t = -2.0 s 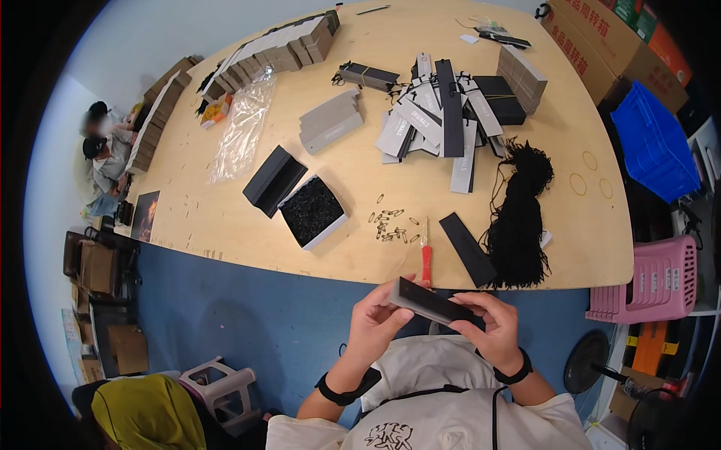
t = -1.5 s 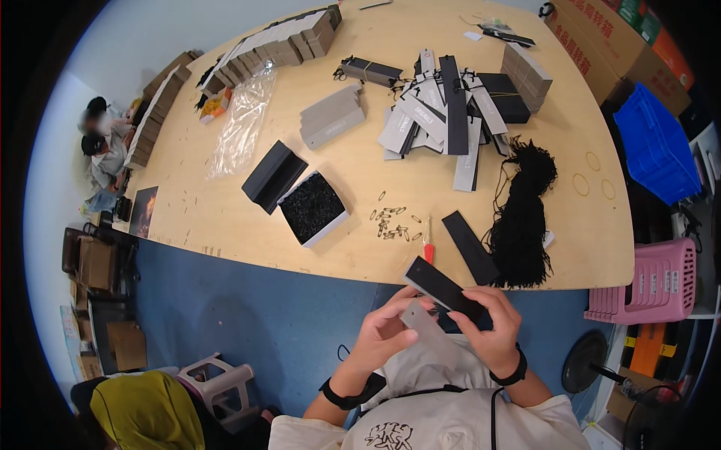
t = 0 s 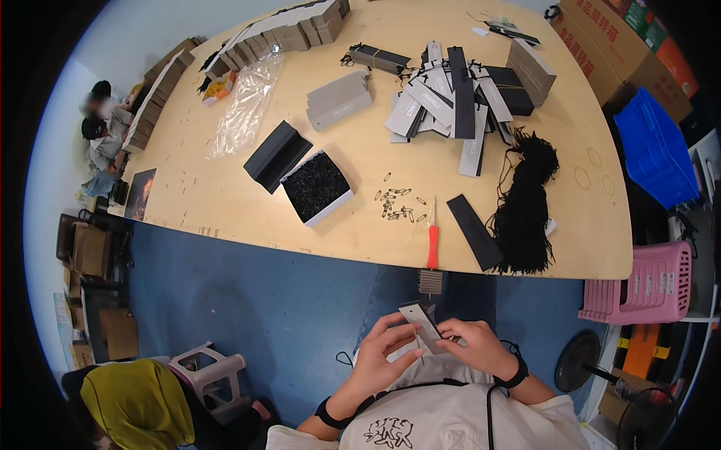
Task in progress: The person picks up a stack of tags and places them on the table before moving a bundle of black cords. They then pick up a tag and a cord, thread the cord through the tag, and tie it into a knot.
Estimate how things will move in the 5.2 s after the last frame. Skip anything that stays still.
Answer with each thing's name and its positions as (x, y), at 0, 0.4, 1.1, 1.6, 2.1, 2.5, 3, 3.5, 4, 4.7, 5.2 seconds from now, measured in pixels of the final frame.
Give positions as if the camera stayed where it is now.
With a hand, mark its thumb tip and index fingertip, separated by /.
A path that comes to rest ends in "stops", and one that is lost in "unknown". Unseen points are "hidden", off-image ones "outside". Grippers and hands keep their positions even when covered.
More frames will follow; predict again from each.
gray paper tag: (425, 330) (431, 320) (423, 319) (421, 318) (425, 315) (424, 313) (425, 315) (421, 323) (422, 319) (412, 322) (436, 317)
black paper tag: (474, 232) (474, 232) (474, 232) (474, 232) (474, 232) (474, 232) (472, 229) (466, 231) (462, 224) (593, 232) (614, 242)
black paper tag: hidden hidden hidden hidden hidden hidden hidden (456, 253) hidden hidden (598, 245)
left hand: (420, 352)/(419, 328) (425, 339)/(426, 314) (428, 330)/(424, 306) (426, 329)/(420, 305) (430, 326)/(421, 302) (428, 325)/(420, 301) (427, 327)/(423, 301) (411, 323)/(410, 295) (413, 320)/(410, 293) (397, 323)/(403, 289) (416, 310)/(423, 278)
right hand: (437, 344)/(441, 333) (441, 329)/(444, 323) (435, 311)/(439, 307) (431, 313)/(437, 309) (433, 304)/(438, 301) (436, 308)/(445, 311) (477, 249)/(492, 234) (464, 248)/(489, 233) (465, 242)/(481, 229) (599, 242)/(603, 244) (620, 247)/(620, 249)

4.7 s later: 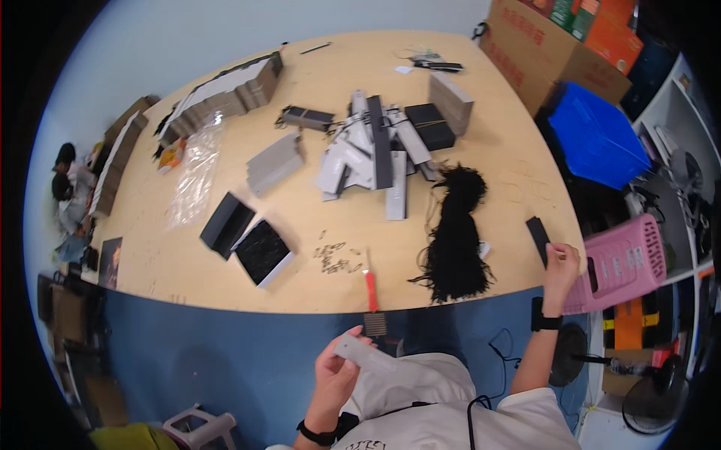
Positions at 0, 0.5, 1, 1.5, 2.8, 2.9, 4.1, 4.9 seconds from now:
gray paper tag: (368, 358) (390, 351) (396, 342) (386, 352) (388, 337) (388, 337) (386, 337) hidden
black paper tag: (541, 240) (565, 243) (408, 324) (388, 339) hidden hidden hidden hidden
left hand: (353, 361)/(356, 330) (369, 347)/(372, 317) (375, 336)/(374, 334) (369, 346)/(365, 342) (376, 338)/(372, 337) (376, 338)/(372, 338) (378, 341)/(373, 341) (382, 355)/(378, 358)
right hand: (550, 247)/(554, 248) (573, 246)/(574, 248) (424, 327)/(416, 312) (403, 359)/(396, 342) (396, 339)/(399, 336) (395, 340)/(399, 336) (389, 340)/(401, 341) (429, 280)/(430, 273)

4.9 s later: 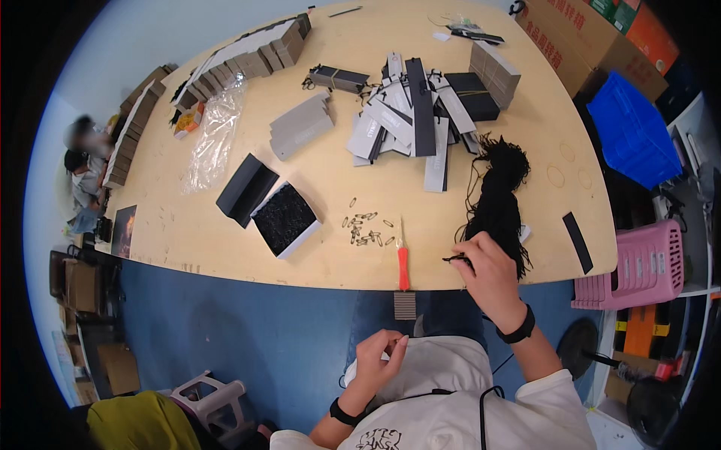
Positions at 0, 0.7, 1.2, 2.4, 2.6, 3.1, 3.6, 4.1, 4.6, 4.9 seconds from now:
single black cord: (456, 259) (465, 281) (524, 210) (439, 307) (436, 307) (439, 308) (440, 317) (431, 321) (495, 320) (422, 305)
small black safety pin: hidden hidden hidden hidden hidden (433, 315) (436, 319) (428, 327) (337, 292) (307, 289)
left hand: (404, 337)/(399, 340) (356, 247)/(349, 239) (354, 247)/(349, 247) (407, 305)/(404, 303) (419, 312)/(414, 307) (429, 316)/(425, 312) (434, 323)/(432, 314) (426, 323)/(425, 320) (333, 299)/(339, 297) (306, 298)/(308, 295)
right hand: (460, 261)/(462, 253) (440, 274)/(442, 271) (546, 229)/(547, 228) (441, 318)/(442, 303) (439, 319)/(439, 300) (445, 313)/(446, 294) (444, 319)/(448, 311) (433, 331)/(439, 319) (498, 330)/(489, 310) (534, 309)/(518, 271)

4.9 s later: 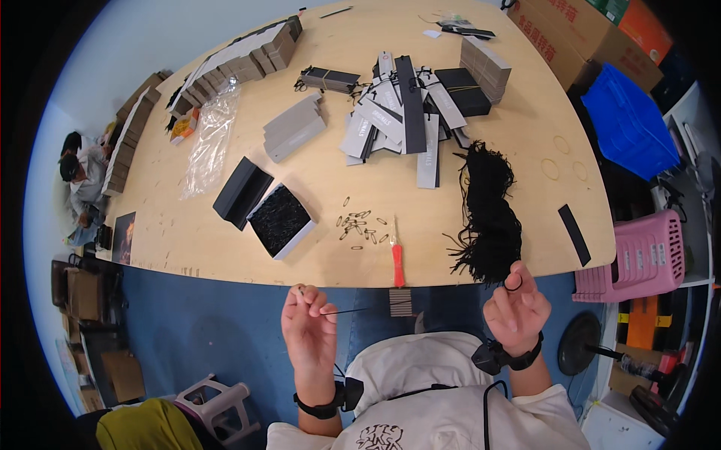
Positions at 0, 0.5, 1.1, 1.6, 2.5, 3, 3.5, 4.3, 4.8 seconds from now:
single black cord: (415, 301) (408, 297) (436, 341) (437, 346) (447, 352) (444, 350) (434, 331) stops
small black safety pin: (302, 289) hidden hidden hidden hidden (442, 360) (435, 351) (426, 338) (428, 339)
left hand: (301, 298)/(303, 295) (298, 302)/(302, 303) (430, 344)/(426, 343) (440, 349)/(438, 344) (447, 356)/(450, 352) (442, 351)/(443, 350) (430, 337)/(426, 333) (419, 332)/(427, 324) (424, 333)/(427, 331)
right hand: (529, 303)/(511, 265) (525, 278)/(512, 268) (438, 344)/(441, 334) (440, 355)/(447, 342) (451, 359)/(450, 344) (447, 352)/(450, 343) (438, 341)/(445, 334) (434, 330)/(438, 326) (436, 332)/(439, 329)

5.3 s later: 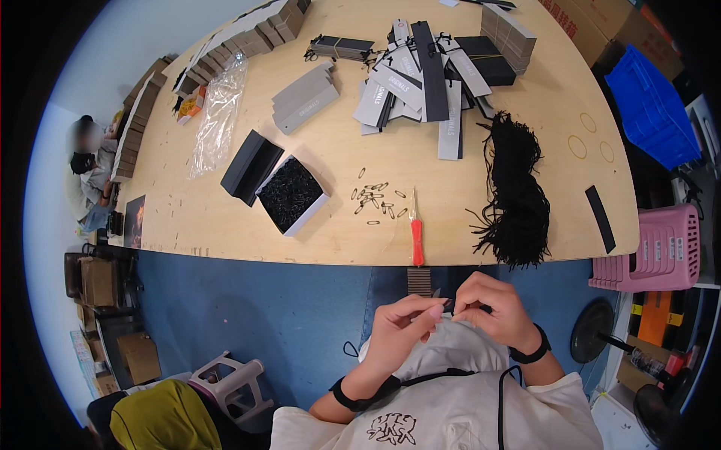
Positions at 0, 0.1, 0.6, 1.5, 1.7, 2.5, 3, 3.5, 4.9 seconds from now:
left hand: (437, 311)/(442, 309) (443, 316)/(447, 313) (436, 310)/(445, 309) (441, 324)/(447, 320) (443, 324)/(446, 323) (439, 314)/(440, 315) (440, 317)/(445, 324) (442, 315)/(441, 320) (445, 312)/(441, 314)

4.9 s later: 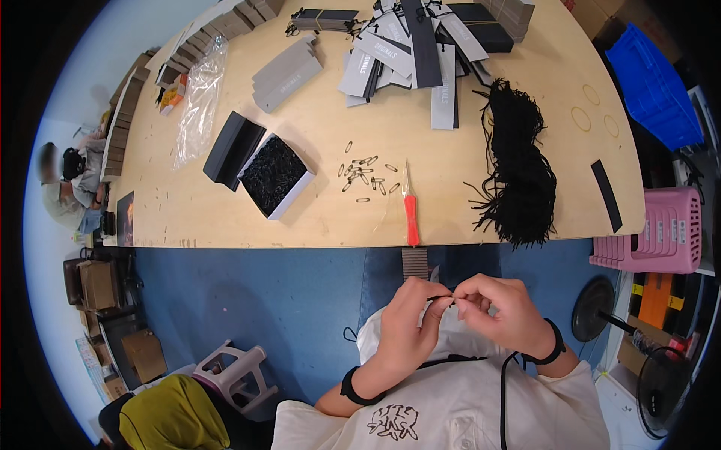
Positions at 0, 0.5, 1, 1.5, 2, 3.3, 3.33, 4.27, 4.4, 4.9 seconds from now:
single black cord: (446, 297) (448, 305) (444, 312) (445, 309) (448, 308) (456, 314) (456, 314) (458, 306) stops
left hand: (446, 296)/(440, 297) (444, 301)/(441, 297) (437, 298)/(443, 307) (438, 299)/(436, 303) (439, 301)/(439, 304) (449, 309)/(447, 313) (450, 310)/(448, 314) (452, 309)/(454, 303) stops
right hand: (460, 309)/(461, 298) (457, 311)/(459, 302) (455, 312)/(458, 302) (453, 320)/(459, 311) (454, 313)/(461, 309) (465, 316)/(465, 310) (465, 316)/(465, 310) (473, 312)/(474, 304) stops

